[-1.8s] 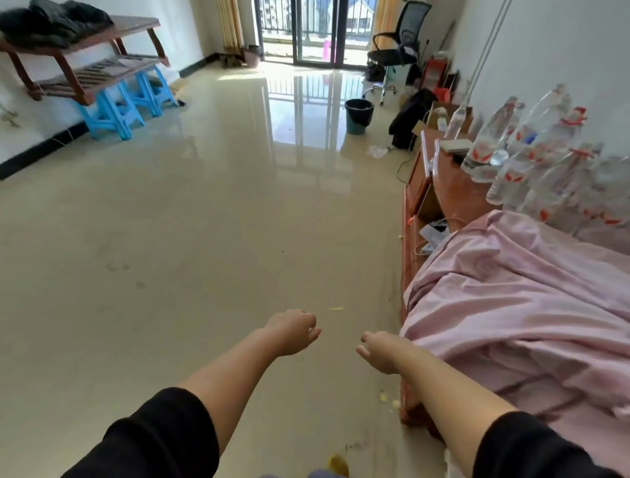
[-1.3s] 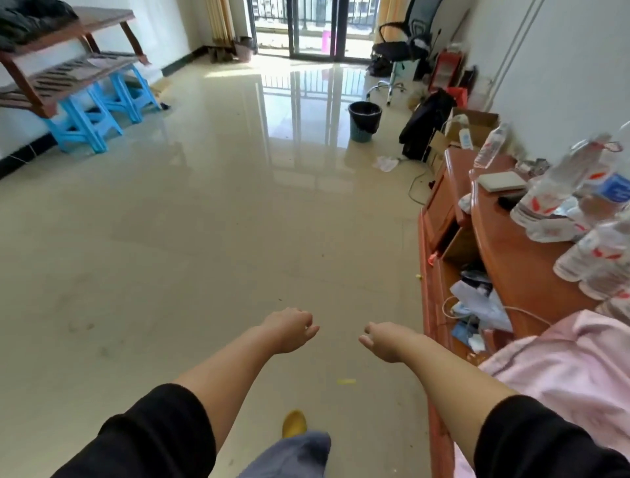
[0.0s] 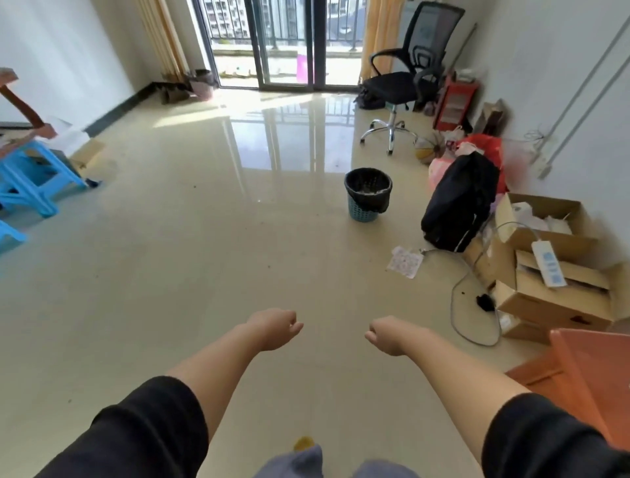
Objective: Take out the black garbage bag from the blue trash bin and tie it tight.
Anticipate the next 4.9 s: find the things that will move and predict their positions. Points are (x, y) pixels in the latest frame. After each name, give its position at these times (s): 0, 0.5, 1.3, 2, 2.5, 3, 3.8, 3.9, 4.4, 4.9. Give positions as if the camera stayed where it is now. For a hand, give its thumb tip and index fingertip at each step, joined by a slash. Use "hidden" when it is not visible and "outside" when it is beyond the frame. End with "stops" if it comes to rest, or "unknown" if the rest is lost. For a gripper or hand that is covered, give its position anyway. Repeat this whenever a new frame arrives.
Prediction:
black garbage bag: (368, 187) (368, 187) (368, 187) (368, 187) (355, 183) (350, 181) (349, 176) stops
left hand: (303, 320)/(292, 322) (308, 210)/(300, 217) (327, 141)/(322, 148) (348, 182)/(345, 187) (338, 183)/(339, 184) (331, 178)/(334, 183) (331, 178)/(335, 180) (330, 178)/(334, 180) (331, 180)/(333, 180) (347, 188)/(345, 185)
right hand: (367, 330)/(379, 336) (354, 216)/(363, 224) (362, 152)/(366, 160) (384, 191)/(391, 190) (377, 186)/(379, 187) (363, 200)/(362, 205) (358, 192)/(358, 189) (358, 188)/(356, 188) (356, 174)/(353, 172) (361, 168)/(359, 167)

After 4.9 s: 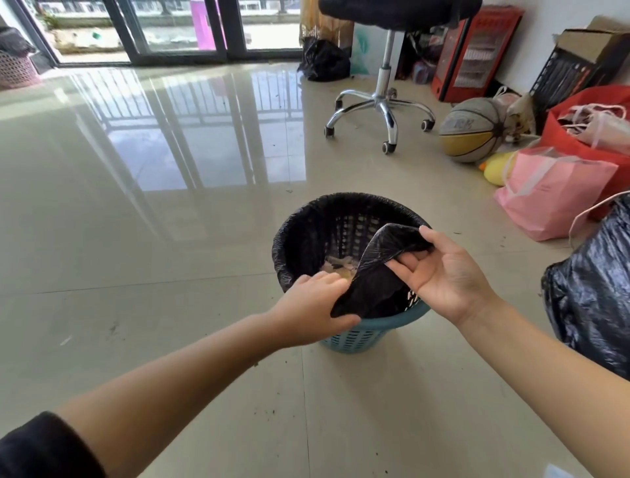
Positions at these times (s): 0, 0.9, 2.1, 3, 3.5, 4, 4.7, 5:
black garbage bag: (352, 258) (355, 252) (346, 280) (348, 277) (383, 305) (423, 337) (391, 341) (387, 328)
blue mesh trash bin: (352, 294) (352, 294) (352, 294) (352, 294) (298, 234) (291, 223) stops
left hand: (358, 313)/(343, 296) (336, 255)/(342, 262) (329, 249)/(362, 237) (281, 272)/(260, 256) (267, 256)/(267, 255) (298, 239)/(293, 251) (343, 271)/(341, 271) (283, 244)/(312, 240)
right hand: (413, 227)/(401, 225) (365, 232)/(359, 212) (356, 264)/(343, 253) (373, 217)/(363, 215) unknown

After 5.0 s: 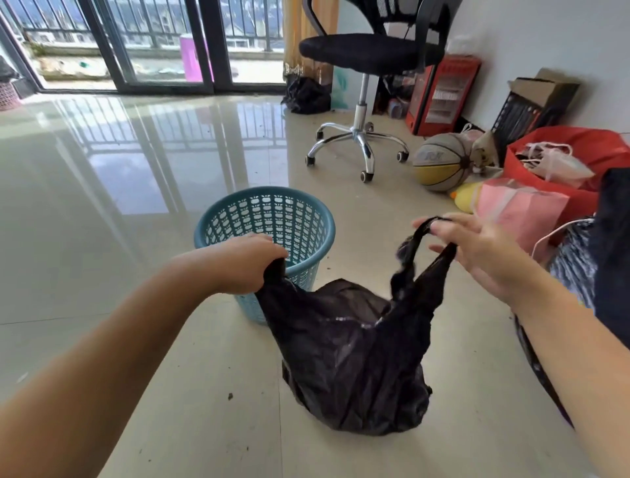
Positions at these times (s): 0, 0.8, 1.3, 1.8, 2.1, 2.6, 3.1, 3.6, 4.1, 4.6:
black garbage bag: (356, 355) (338, 356) (337, 357) (343, 371) (345, 376) (341, 364) (331, 361) (325, 389) (327, 402) (331, 384)
left hand: (257, 272)/(285, 267) (350, 244)/(373, 229) (361, 291)/(357, 264) (338, 282)/(356, 315) (337, 301)/(344, 314) (244, 344)/(233, 352) (260, 321)/(262, 331) (346, 316)/(362, 301) (347, 333)/(325, 345) (347, 342)/(328, 352)
right hand: (424, 224)/(419, 236) (329, 257)/(303, 283) (349, 249)/(346, 282) (350, 292)/(349, 284) (344, 300)/(333, 290) (441, 345)/(438, 352) (415, 314)/(417, 327) (336, 308)/(351, 326) (351, 342)/(363, 345) (354, 350)/(365, 352)

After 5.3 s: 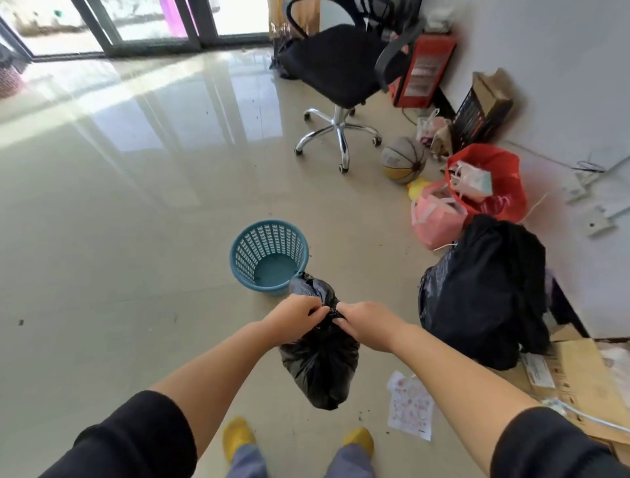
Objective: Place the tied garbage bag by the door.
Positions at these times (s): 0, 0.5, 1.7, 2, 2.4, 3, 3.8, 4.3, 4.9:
black garbage bag: (321, 353) (327, 372) hidden hidden hidden hidden hidden hidden hidden
left hand: (327, 308)/(310, 322) (343, 311)/(318, 323) unknown
right hand: (334, 316)/(344, 318) (354, 324)/(366, 324) unknown

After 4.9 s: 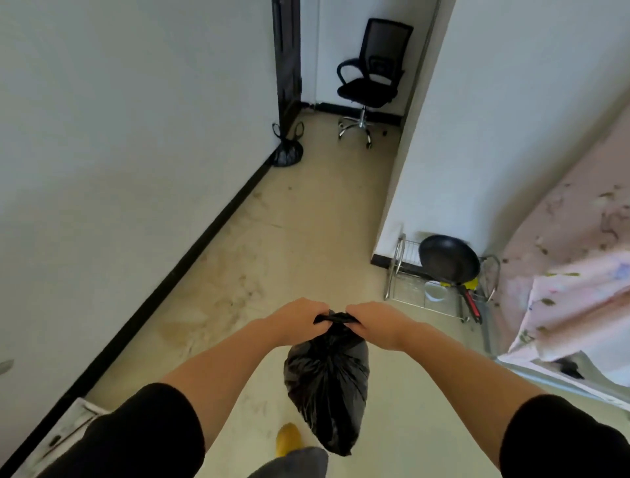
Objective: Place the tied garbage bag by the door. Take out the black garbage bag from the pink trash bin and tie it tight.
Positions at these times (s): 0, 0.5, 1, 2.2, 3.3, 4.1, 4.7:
black garbage bag: (328, 382) (308, 249) (310, 190) (293, 125) (274, 165) stops
left hand: (328, 320)/(320, 327) (307, 196)/(301, 199) (304, 139)/(302, 143) (283, 92)/(283, 96) (250, 117)/(250, 116) (265, 72)/(265, 74) (257, 82)/(252, 90)
right hand: (346, 319)/(355, 325) (319, 195)/(324, 197) (314, 139)/(317, 140) (288, 85)/(292, 86) (275, 144)/(278, 145) (274, 73)/(273, 74) (267, 77)/(261, 78)

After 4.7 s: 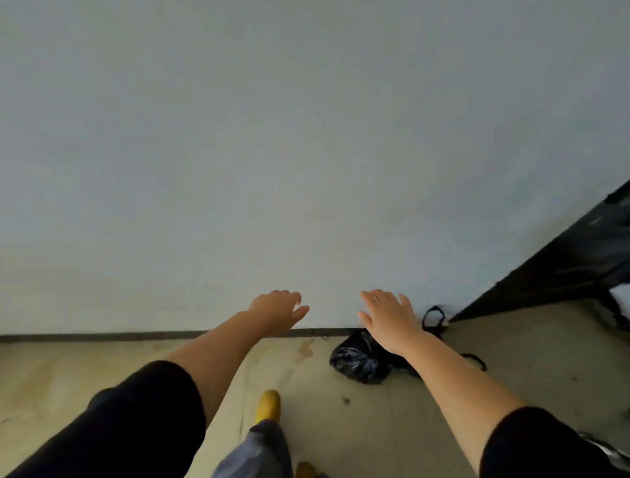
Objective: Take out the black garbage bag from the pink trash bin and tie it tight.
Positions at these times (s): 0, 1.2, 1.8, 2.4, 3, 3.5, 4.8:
left hand: (307, 304)/(298, 299) outside unknown
right hand: (360, 308)/(360, 289) outside outside unknown

